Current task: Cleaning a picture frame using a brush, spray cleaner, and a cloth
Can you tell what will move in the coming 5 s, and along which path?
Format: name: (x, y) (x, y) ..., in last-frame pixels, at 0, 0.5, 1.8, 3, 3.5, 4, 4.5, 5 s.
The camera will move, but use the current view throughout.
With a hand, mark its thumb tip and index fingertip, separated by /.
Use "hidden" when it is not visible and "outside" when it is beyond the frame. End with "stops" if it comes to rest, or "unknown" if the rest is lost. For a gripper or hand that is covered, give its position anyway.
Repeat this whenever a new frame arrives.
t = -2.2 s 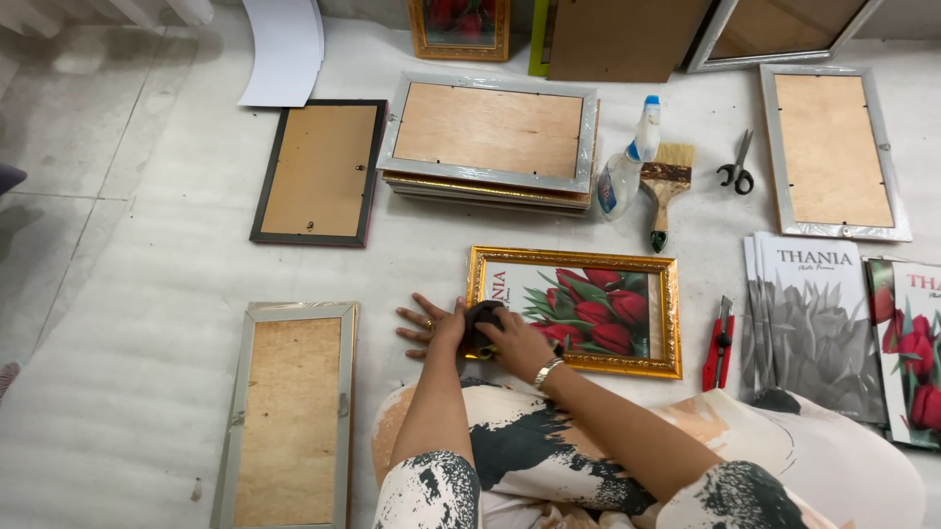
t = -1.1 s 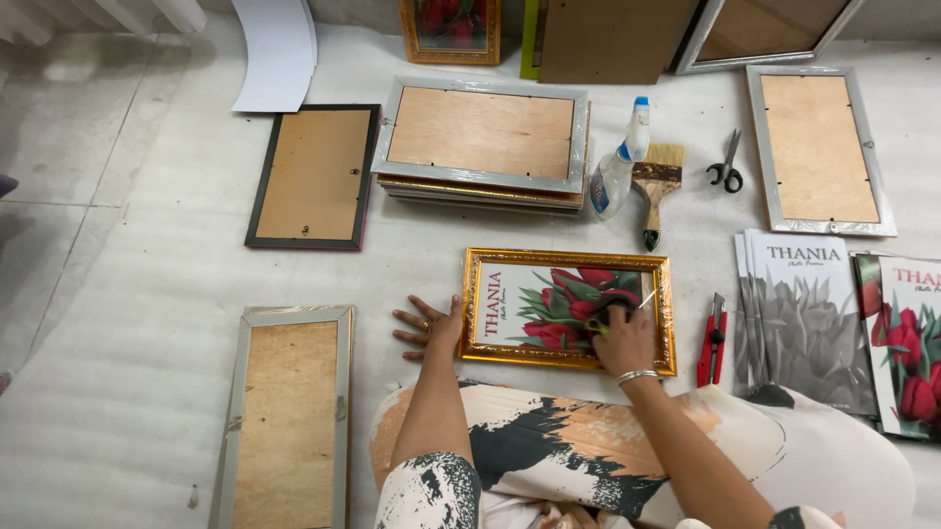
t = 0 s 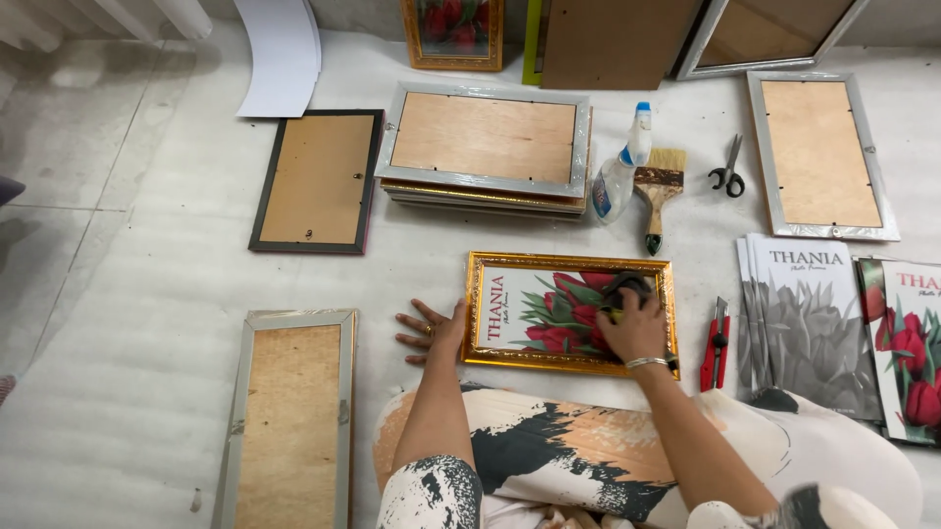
dark cleaning cloth: (626, 295) (490, 297) (509, 286) (516, 269) (613, 275) (512, 292) (597, 292) (557, 306)
right hand: (600, 319)/(621, 292) (501, 319)/(485, 295) (520, 310)/(505, 284) (531, 283)/(513, 266) (599, 297)/(604, 272) (527, 313)/(505, 292) (583, 321)/(586, 291) (567, 334)/(549, 313)

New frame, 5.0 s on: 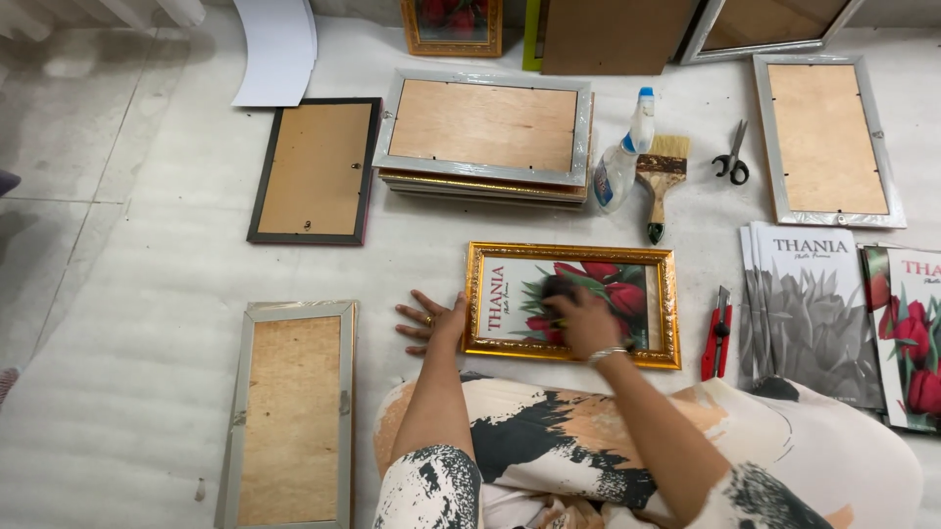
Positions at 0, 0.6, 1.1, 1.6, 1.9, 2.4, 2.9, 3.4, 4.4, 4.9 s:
dark cleaning cloth: (559, 294) (492, 313) (649, 308) (483, 323) (550, 307) (550, 313) (524, 322) (598, 320) (638, 316) (495, 309)
right hand: (570, 322)/(551, 301) (505, 341)/(491, 315) (645, 340)/(638, 309) (503, 356)/(486, 327) (564, 345)/(547, 314) (558, 346)/(545, 320) (546, 337)/(527, 319) (606, 347)/(596, 319) (648, 340)/(638, 310) (490, 337)/(496, 292)

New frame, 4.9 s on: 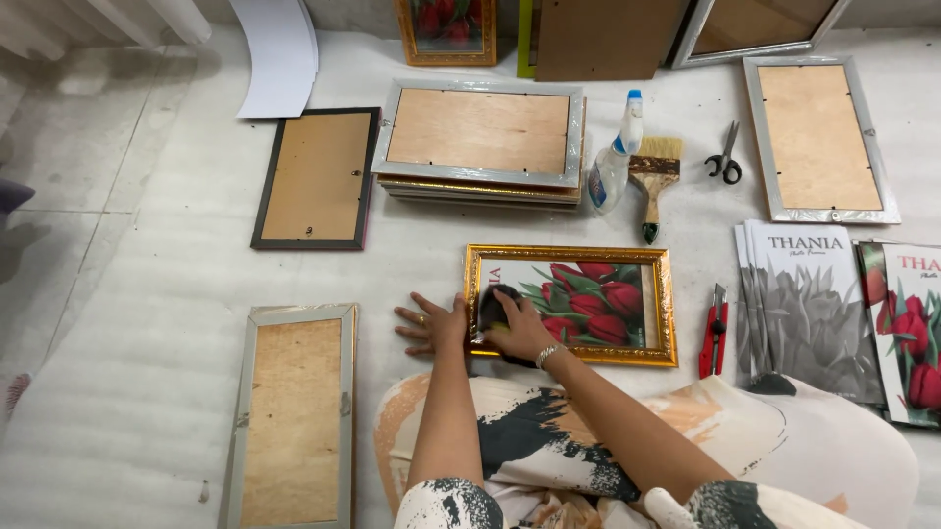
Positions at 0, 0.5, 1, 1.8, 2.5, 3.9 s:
dark cleaning cloth: (496, 309) (531, 308) (556, 331) (591, 308) (651, 290) (492, 274)
left hand: (453, 294)/(411, 296) (548, 324)/(536, 298) (544, 297)/(539, 281) (471, 287)/(462, 290) (483, 301)/(470, 292) (461, 295)/(427, 290)
right hand: (491, 336)/(496, 292) (648, 301)/(646, 283) (551, 328)/(556, 312) (578, 340)/(579, 318) (636, 314)/(646, 286) (497, 302)/(483, 270)

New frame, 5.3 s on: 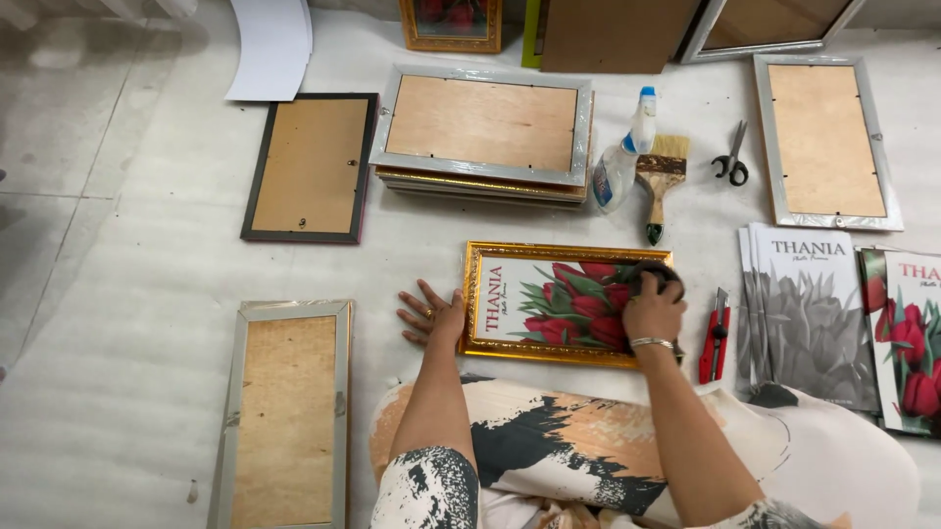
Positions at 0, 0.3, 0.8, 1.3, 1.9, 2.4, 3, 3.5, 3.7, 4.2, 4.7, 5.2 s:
dark cleaning cloth: (656, 281) (509, 280) (649, 302) (477, 310) (569, 328) (570, 305) (475, 295) (650, 269) (585, 261) (537, 250) (579, 272) (572, 288)
right hand: (632, 305)/(642, 277) (508, 306)/(505, 277) (640, 326)/(642, 301) (490, 334)/(477, 307) (574, 347)/(563, 327) (579, 327)/(566, 305) (481, 316)/(472, 288) (632, 291)/(647, 267) (569, 286)/(580, 258) (539, 281)/(530, 245) (568, 298)/(577, 268) (573, 319)/(569, 284)

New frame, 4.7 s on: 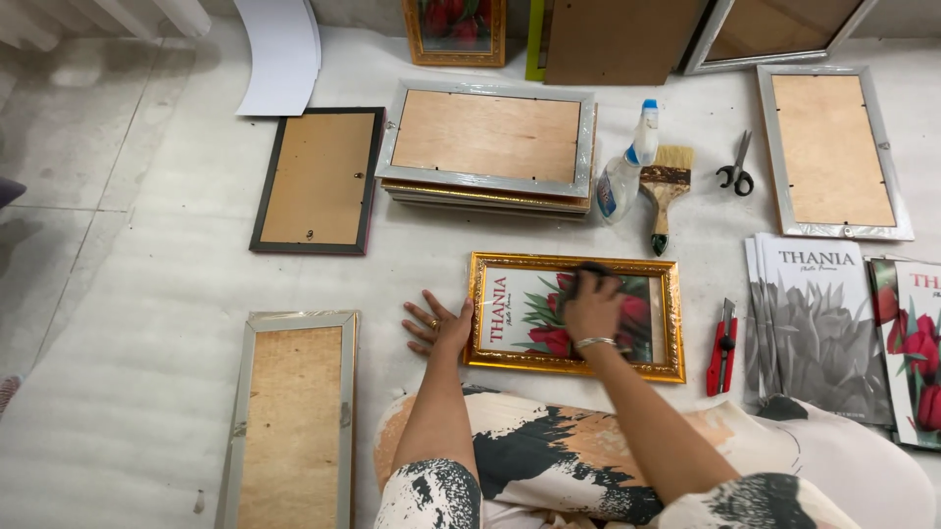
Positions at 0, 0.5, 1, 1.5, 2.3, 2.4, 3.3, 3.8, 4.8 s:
dark cleaning cloth: (587, 281) (579, 297) (528, 309) (630, 324) (531, 331) (586, 333) (599, 292) (493, 299) (500, 272)
right hand: (575, 307)/(584, 277) (581, 328)/(577, 293) (526, 337)/(520, 304) (632, 348)/(622, 318) (551, 350)/(534, 327) (601, 352)/(587, 328) (593, 319)/(593, 287) (501, 319)/(487, 287) (498, 298)/(497, 259)

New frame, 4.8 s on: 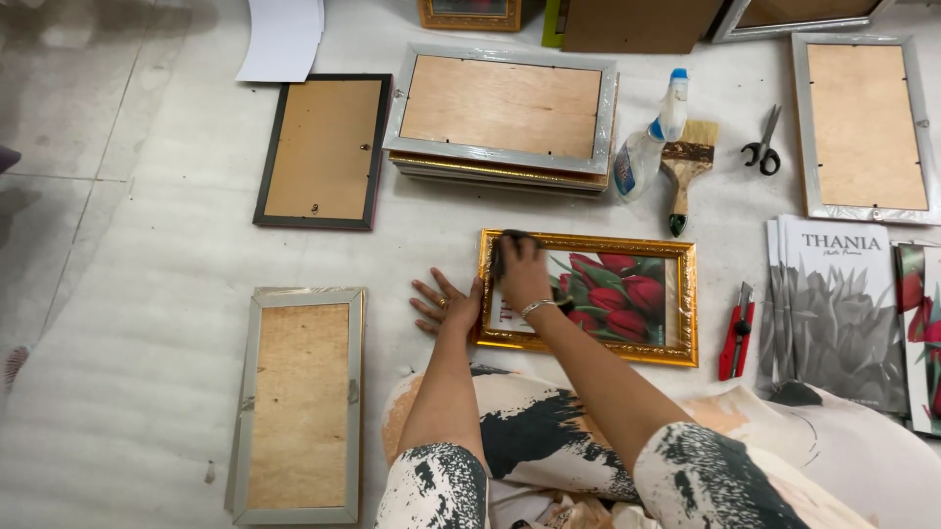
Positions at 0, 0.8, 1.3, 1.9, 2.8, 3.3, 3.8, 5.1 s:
dark cleaning cloth: (512, 251) (540, 269) (602, 318) (658, 259) (576, 324) (548, 301) (555, 239) (519, 268)
right hand: (509, 279)/(509, 238) (533, 300)/(531, 261) (615, 345)/(596, 318) (664, 289)/(652, 256) (606, 339)/(568, 320) (568, 319)/(541, 300) (567, 263)/(545, 237) (539, 280)/(516, 265)

